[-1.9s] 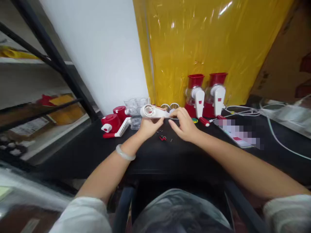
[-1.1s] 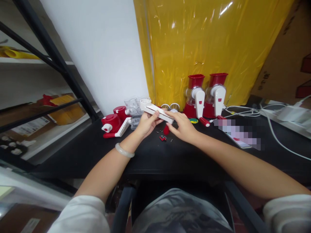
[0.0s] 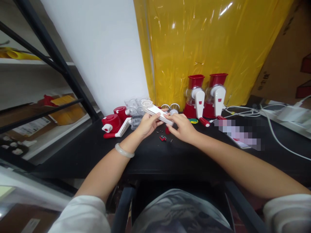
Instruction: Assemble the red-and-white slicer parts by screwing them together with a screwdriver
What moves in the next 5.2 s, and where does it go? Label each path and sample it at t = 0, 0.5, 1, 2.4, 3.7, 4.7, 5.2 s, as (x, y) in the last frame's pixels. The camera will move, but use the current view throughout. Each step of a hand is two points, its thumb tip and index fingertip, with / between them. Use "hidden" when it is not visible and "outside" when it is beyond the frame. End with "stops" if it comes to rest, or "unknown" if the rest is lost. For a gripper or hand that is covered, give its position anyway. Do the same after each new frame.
white crank handle with red grip: (160, 115) (159, 111) (161, 113) (166, 116) (167, 118) (160, 117) (154, 121)
green and yellow screwdriver: (193, 121) (193, 121) (193, 121) (193, 121) (193, 121) (187, 121) (185, 121)
left hand: (161, 113)/(165, 109) (163, 116)/(161, 104) (165, 121)/(164, 110) (166, 122)/(169, 114) (166, 123)/(165, 123) (160, 124)/(161, 121) (155, 127)/(152, 123)
right hand: (168, 126)/(163, 117) (167, 124)/(168, 111) (168, 123)/(167, 114) (169, 121)/(169, 104) (171, 121)/(172, 110) (175, 116)/(173, 109) (188, 122)/(186, 119)

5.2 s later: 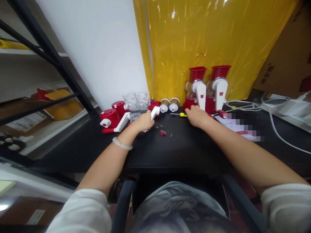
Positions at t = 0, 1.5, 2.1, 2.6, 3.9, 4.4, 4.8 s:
white crank handle with red grip: (153, 116) (152, 122) (131, 131) stops
green and yellow screwdriver: (184, 115) (177, 115) (179, 112) (182, 108) (183, 108) (182, 108) (179, 111)
small metal screw: hidden hidden (169, 128) (167, 123) (167, 119) (166, 119) (166, 124)
left hand: (154, 122)/(151, 118) (154, 126)/(150, 121) (164, 120)/(163, 117) (169, 127)/(168, 126) (169, 121)/(166, 121) (168, 120)/(166, 121) (165, 120)/(164, 121)
right hand: (188, 117)/(186, 114) (178, 104)/(180, 108) (182, 100)/(185, 105) (188, 95)/(188, 101) (190, 95)/(190, 103) (190, 95)/(189, 102) (184, 100)/(186, 104)

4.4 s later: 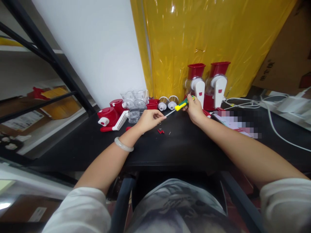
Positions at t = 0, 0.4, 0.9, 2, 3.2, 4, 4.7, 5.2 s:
green and yellow screwdriver: (180, 106) (178, 109) (180, 104) (184, 102) (174, 102) (173, 102) (172, 103) (178, 99)
small metal screw: (165, 117) (165, 122) (163, 114) (161, 109) (156, 106) (153, 104) (153, 104) hidden
left hand: (166, 118)/(164, 119) (163, 118)/(163, 119) (165, 114)/(164, 113) (158, 107)/(160, 107) (153, 105)/(154, 105) (151, 104)/(151, 103) (151, 104)/(151, 103) (148, 101)/(149, 100)
right hand: (188, 93)/(188, 100) (182, 98)/(185, 102) (190, 92)/(189, 98) (196, 89)/(193, 97) (184, 96)/(187, 100) (180, 99)/(185, 101) (179, 100)/(181, 101) (186, 94)/(188, 96)

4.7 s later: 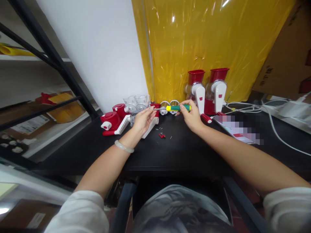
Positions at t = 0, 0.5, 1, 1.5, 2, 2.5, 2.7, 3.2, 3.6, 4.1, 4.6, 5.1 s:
white crank handle with red grip: (150, 128) (150, 128) (150, 128) (150, 128) (150, 128) (148, 128) (149, 127) (149, 115) (149, 111) stops
green and yellow screwdriver: (173, 108) (179, 103) (181, 108) (179, 111) (179, 112) (180, 110) (179, 111) (186, 101) (184, 101) (180, 106) (178, 108) (178, 108)
left hand: (152, 109)/(152, 107) (150, 105)/(151, 104) (164, 128)/(163, 128) (161, 122)/(158, 122) (162, 120)/(161, 120) (158, 121)/(153, 115) (156, 123)/(150, 119) (152, 116)/(147, 109) (153, 112)/(147, 99) (155, 112)/(145, 102) (156, 113)/(142, 104) (157, 113)/(143, 105)
right hand: (180, 105)/(182, 106) (187, 99)/(188, 101) (188, 102)/(189, 103) (185, 104)/(187, 106) (184, 104)/(186, 107) (185, 103)/(187, 106) (185, 104)/(186, 106) (195, 94)/(195, 98) (198, 93)/(195, 97) (192, 100)/(190, 102) (191, 100)/(189, 103) (189, 101)/(188, 103)

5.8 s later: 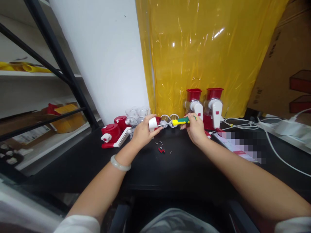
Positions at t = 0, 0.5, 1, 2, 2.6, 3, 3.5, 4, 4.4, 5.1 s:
white crank handle with red grip: (153, 127) (152, 133) (152, 140) (152, 143) stops
green and yellow screwdriver: (179, 122) (178, 123) (177, 126) stops
left hand: (160, 129)/(155, 116) (159, 127)/(155, 119) (159, 127)/(156, 126) (159, 127)/(156, 133) stops
right hand: (187, 113)/(187, 118) (189, 115)/(184, 120) (185, 122)/(184, 123) (185, 125)/(182, 123) (184, 122)/(184, 122) (182, 121)/(184, 124) (184, 124)/(182, 123) (182, 122)/(182, 124) (181, 121)/(182, 123) (185, 124)/(182, 123)

